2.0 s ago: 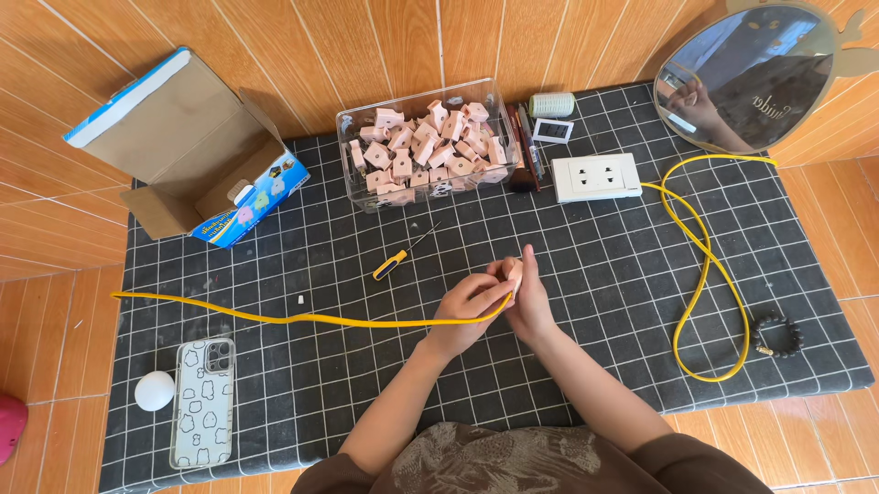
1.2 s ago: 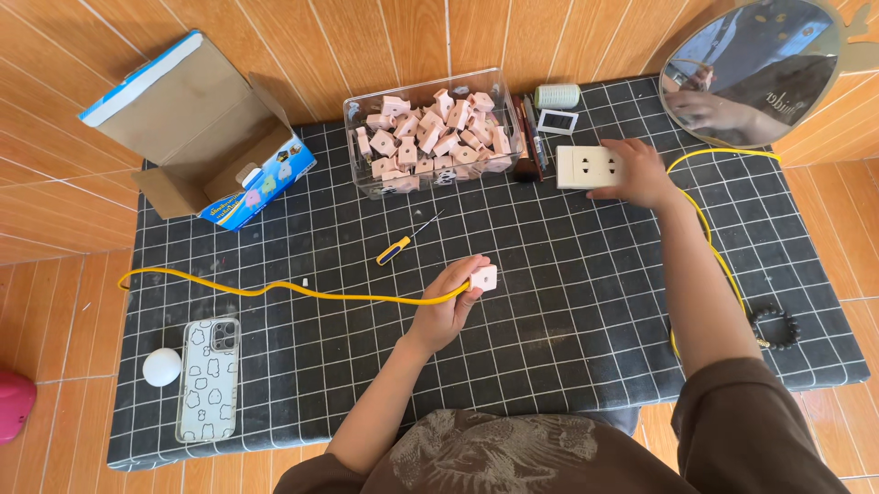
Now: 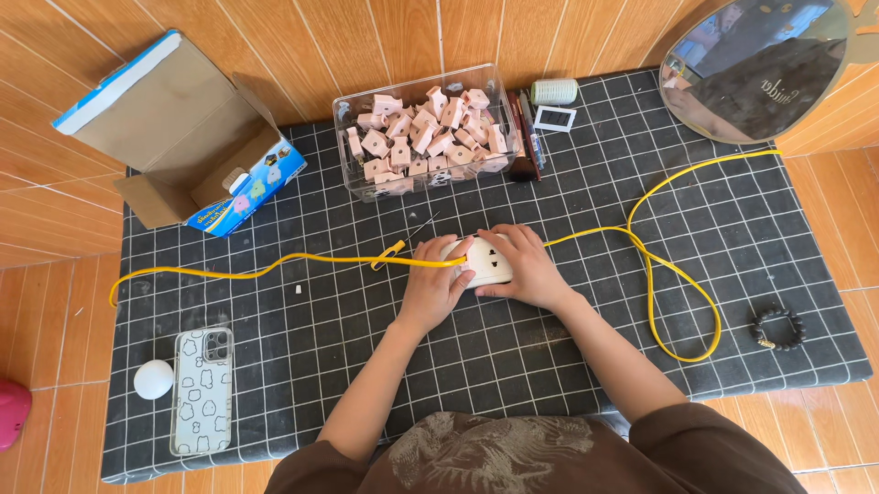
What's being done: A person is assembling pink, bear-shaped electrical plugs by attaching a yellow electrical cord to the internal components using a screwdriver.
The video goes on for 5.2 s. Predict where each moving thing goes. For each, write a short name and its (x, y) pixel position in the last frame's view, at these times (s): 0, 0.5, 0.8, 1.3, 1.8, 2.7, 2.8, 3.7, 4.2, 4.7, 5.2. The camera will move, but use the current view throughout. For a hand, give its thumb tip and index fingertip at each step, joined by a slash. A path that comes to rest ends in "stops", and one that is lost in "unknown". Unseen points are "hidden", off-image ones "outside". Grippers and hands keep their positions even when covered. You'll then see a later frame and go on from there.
left hand: (471, 271)/(471, 237) (469, 294)/(454, 238) (469, 292)/(449, 231) (468, 291)/(449, 230) (468, 293)/(452, 230) (467, 293)/(457, 237) (468, 293)/(456, 234) (467, 293)/(457, 238) (467, 293)/(458, 237) (470, 291)/(456, 231) (469, 290)/(453, 230)
right hand: (478, 294)/(480, 234) (477, 295)/(484, 223) (478, 293)/(490, 216) (479, 292)/(488, 216) (478, 293)/(482, 225) (479, 292)/(481, 233) (480, 293)/(480, 233) (478, 292)/(479, 233) (479, 292)/(480, 233) (477, 293)/(483, 222) (477, 292)/(486, 218)

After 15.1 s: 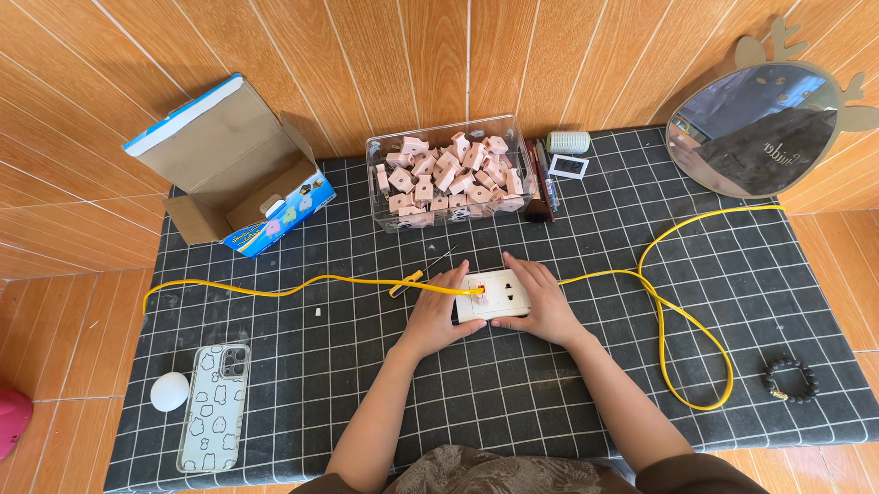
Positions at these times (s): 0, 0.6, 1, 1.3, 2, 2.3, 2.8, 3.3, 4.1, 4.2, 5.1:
pink plug with yellow cord: (479, 294) (479, 294) (479, 294) (479, 294) (479, 294) (479, 294) (479, 294) (488, 291) (533, 283) (531, 285) (511, 288)
right hand: (492, 325)/(502, 254) (492, 325)/(506, 253) (492, 326)/(498, 263) (493, 326)/(496, 268) (492, 326)/(504, 254) (492, 326)/(501, 256) (485, 328)/(492, 272) (478, 303)/(474, 286) (520, 294)/(519, 274) (519, 296)/(519, 275) (504, 298)/(504, 276)

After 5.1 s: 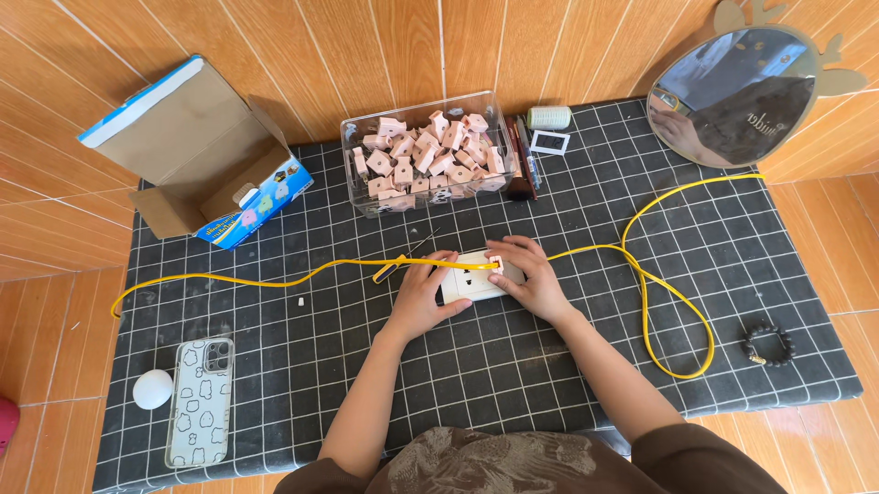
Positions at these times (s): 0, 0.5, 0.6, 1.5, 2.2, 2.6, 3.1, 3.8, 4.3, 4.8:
right hand: (488, 276)/(487, 254) (488, 300)/(500, 231) (489, 300)/(495, 241) (491, 300)/(500, 233) (489, 300)/(493, 243) (488, 299)/(503, 226) (489, 300)/(499, 230) (488, 299)/(503, 228) (489, 298)/(497, 236) (489, 299)/(494, 242)

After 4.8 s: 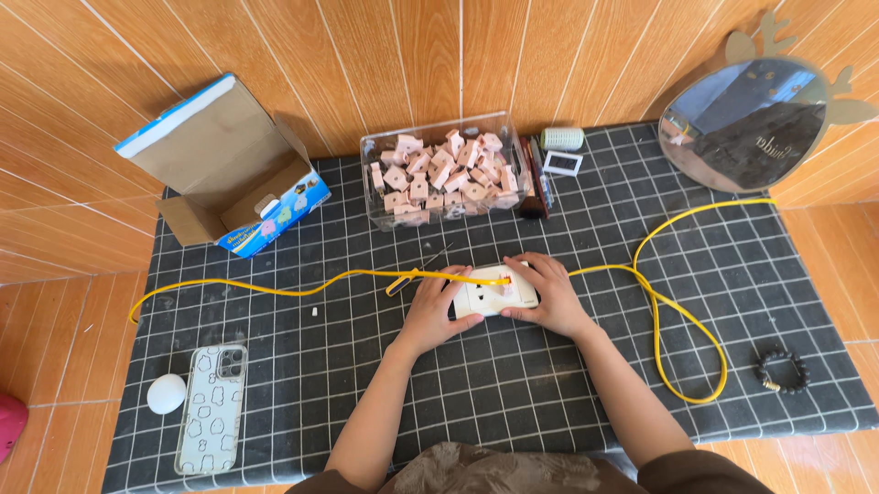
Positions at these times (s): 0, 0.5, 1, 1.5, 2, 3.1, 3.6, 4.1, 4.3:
right hand: (500, 316)/(506, 260) (500, 315)/(505, 258) (500, 314)/(506, 258) (500, 314)/(505, 259) (501, 313)/(513, 246) (500, 313)/(512, 250) (500, 313)/(512, 247) (501, 313)/(515, 244) (501, 314)/(506, 258)

